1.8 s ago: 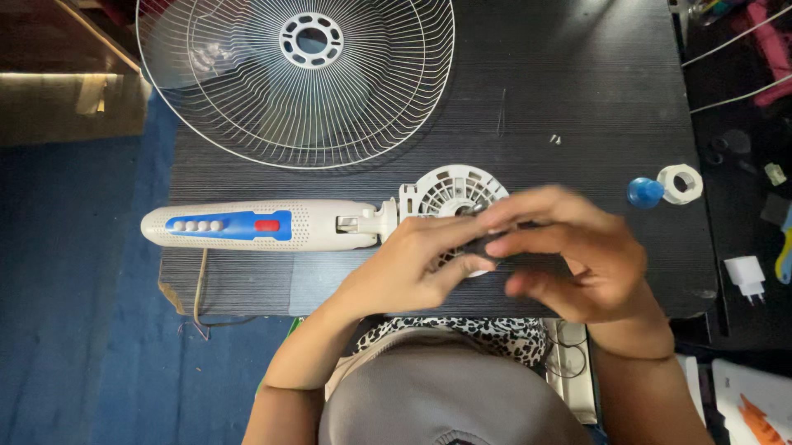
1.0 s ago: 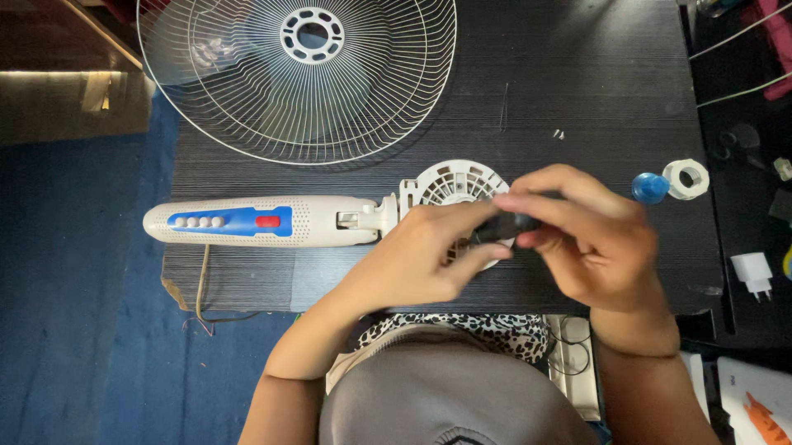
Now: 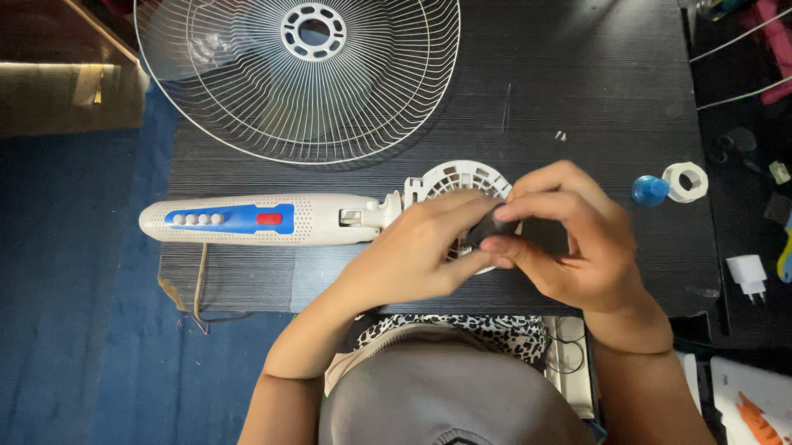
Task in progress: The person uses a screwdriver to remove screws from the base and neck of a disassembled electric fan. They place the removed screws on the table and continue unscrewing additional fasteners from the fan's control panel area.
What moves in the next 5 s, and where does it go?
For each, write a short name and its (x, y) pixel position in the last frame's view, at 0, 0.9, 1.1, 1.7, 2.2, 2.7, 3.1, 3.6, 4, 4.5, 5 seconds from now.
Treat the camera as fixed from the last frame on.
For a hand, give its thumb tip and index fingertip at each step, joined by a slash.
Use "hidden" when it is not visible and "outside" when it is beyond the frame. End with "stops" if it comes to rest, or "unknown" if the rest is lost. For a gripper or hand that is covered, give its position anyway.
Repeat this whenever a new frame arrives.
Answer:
black-handled screwdriver: (491, 230) (382, 178) (383, 181) (382, 182) (389, 177) (391, 174) (412, 178) (432, 180) (434, 177) (461, 194) (446, 184)
left hand: (495, 261)/(499, 216) (400, 201)/(391, 163) (400, 203)/(393, 164) (398, 205)/(394, 171) (401, 199)/(402, 168) (401, 192)/(400, 162) (413, 199)/(424, 171) (424, 203)/(434, 172) (427, 203)/(437, 168) (450, 220)/(439, 182) (387, 217)/(398, 201)
right hand: (485, 245)/(510, 209) (482, 251)/(491, 253) (487, 253)/(491, 254) (468, 250)/(481, 246) (557, 146)/(558, 149) (567, 137)/(570, 142) (560, 140)/(565, 136) (561, 148)/(567, 150) (548, 170)/(551, 166) (458, 213)/(454, 164) (468, 180)/(460, 164)

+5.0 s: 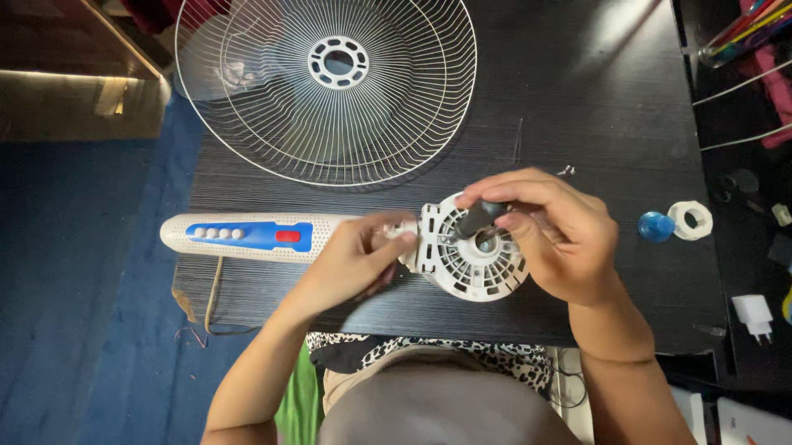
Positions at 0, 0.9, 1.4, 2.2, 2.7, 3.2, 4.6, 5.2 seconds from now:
black-handled screwdriver: (476, 219) (480, 225) (496, 227) (565, 257) hidden hidden (527, 210) hidden
left hand: (410, 244)/(419, 228) (409, 266)/(417, 212) (412, 271)/(421, 224) (447, 239)/(443, 248) (446, 241)/(426, 258) (439, 236)/(411, 257) (423, 232)/(424, 223) (416, 229)/(425, 237)
right hand: (497, 217)/(490, 201) (503, 228)/(504, 211) (521, 228)/(527, 218) (619, 268)/(641, 256) (473, 233)/(481, 235) (465, 236)/(480, 244) (446, 251)/(460, 250) (556, 182)/(578, 171)

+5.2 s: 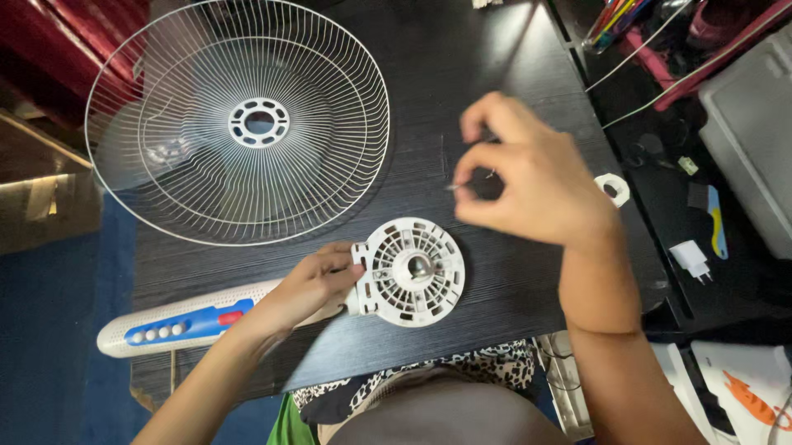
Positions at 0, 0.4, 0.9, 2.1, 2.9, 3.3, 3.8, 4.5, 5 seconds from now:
black-handled screwdriver: hidden hidden hidden (523, 330) (400, 324) (401, 324) (395, 315) (395, 310) (382, 312)
white fan body with motor and blue control panel: (307, 297) (309, 302) (306, 294) (338, 281) (333, 285) (334, 283) (337, 279) stops
small silver screw: (450, 188) (523, 188) (515, 184) hidden hidden hidden hidden hidden hidden
left hand: (361, 268)/(375, 271) (370, 361)/(338, 251) (371, 312)/(345, 242) (367, 302)/(338, 255) (367, 277)/(340, 259) (369, 277)/(339, 259) (372, 274)/(334, 260) (372, 271)/(334, 260) (367, 308)/(353, 318)
right hand: (463, 198)/(478, 185) (523, 198)/(536, 191) (515, 191)/(527, 187) (538, 355)/(580, 347) (401, 340)/(431, 356) (399, 340)/(429, 356) (401, 324)/(376, 312) (396, 312)/(385, 290) (389, 323)/(381, 295)

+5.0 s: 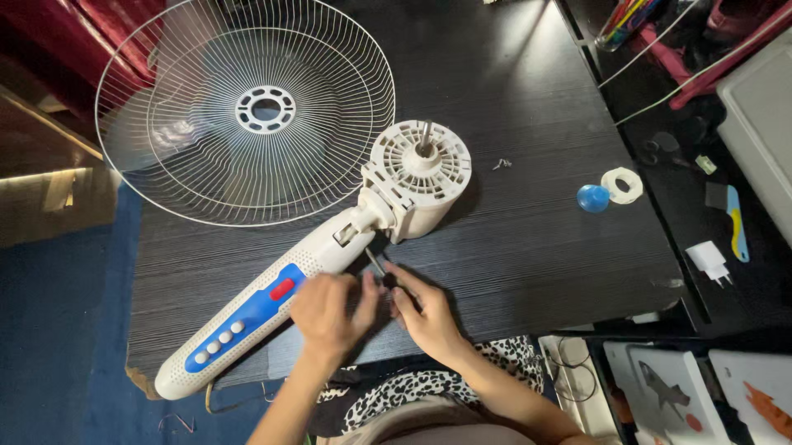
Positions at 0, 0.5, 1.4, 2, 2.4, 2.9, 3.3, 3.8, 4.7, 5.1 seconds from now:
black-handled screwdriver: (385, 278) (388, 278) (399, 289) (396, 285) (403, 290) (403, 282) (400, 286) (400, 284) (400, 287) (399, 280)
left hand: (369, 266)/(354, 274) (389, 280)/(386, 281) (396, 282)/(397, 280) (395, 283)/(404, 284) (401, 284)/(406, 276) (395, 270)/(382, 269) (366, 236)/(334, 210) (363, 239)/(334, 220) (361, 232)/(346, 216) (355, 234)/(341, 220)
right hand: (392, 292)/(384, 265) (397, 295)/(412, 286) (405, 324)/(414, 302) (413, 329)/(416, 302) (416, 322)/(429, 304) (418, 311)/(413, 294) (416, 315)/(409, 294) (416, 316)/(410, 298) (419, 307)/(401, 300) (409, 308)/(417, 283)

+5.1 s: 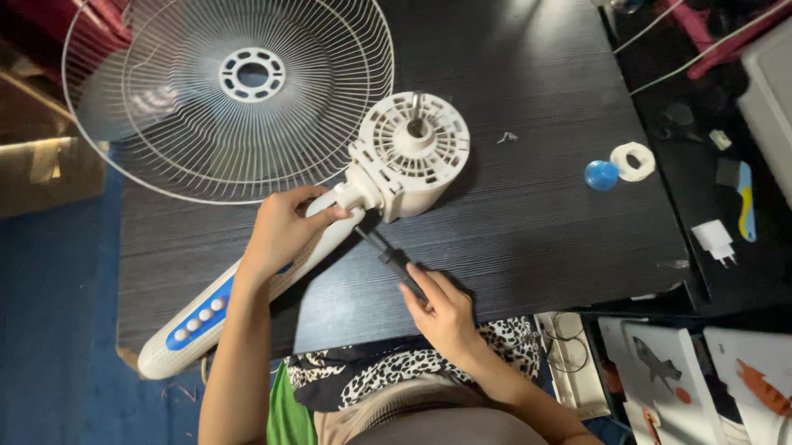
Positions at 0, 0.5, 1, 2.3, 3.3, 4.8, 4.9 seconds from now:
black-handled screwdriver: (394, 261) (384, 275) (389, 265) (389, 263) (390, 274) stops
right hand: (404, 290)/(412, 264) (398, 285)/(382, 269) (402, 263)/(387, 260) (392, 251)/(362, 255) (399, 264)/(370, 282) (413, 279)/(385, 255) (408, 277)/(375, 265)

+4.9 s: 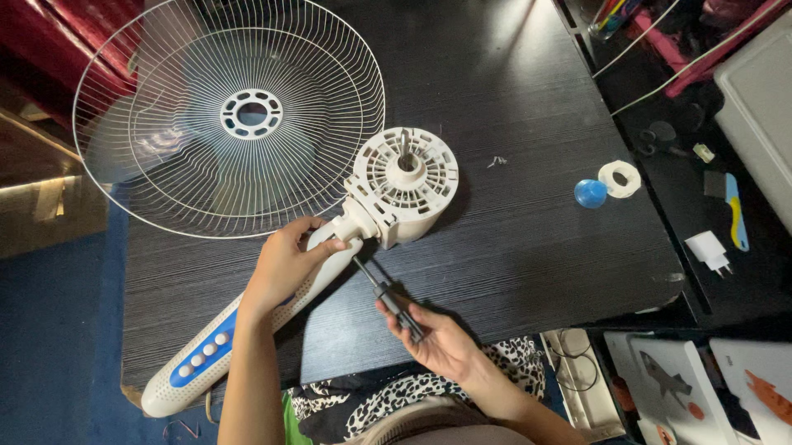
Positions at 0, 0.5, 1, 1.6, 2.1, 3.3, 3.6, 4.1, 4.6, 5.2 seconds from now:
black-handled screwdriver: (389, 300) (382, 305) (397, 288) (392, 300) (404, 289) (396, 291) (395, 293) stops
left hand: (346, 245)/(328, 234) (351, 266)/(328, 228) (349, 279)/(332, 231) (350, 275)/(331, 232) (350, 276)/(330, 231) (344, 274)/(306, 241) (406, 300)/(398, 311) (395, 308)/(405, 306) (397, 303)/(405, 302) (400, 305)/(393, 312)
right hand: (409, 302)/(377, 291) (407, 330)/(380, 323) (422, 332)/(425, 295) (421, 332)/(399, 333) (422, 317)/(428, 306) (412, 327)/(415, 304) (412, 332)/(422, 312) (429, 332)/(408, 338) (410, 347)/(416, 325) (423, 340)/(418, 325)

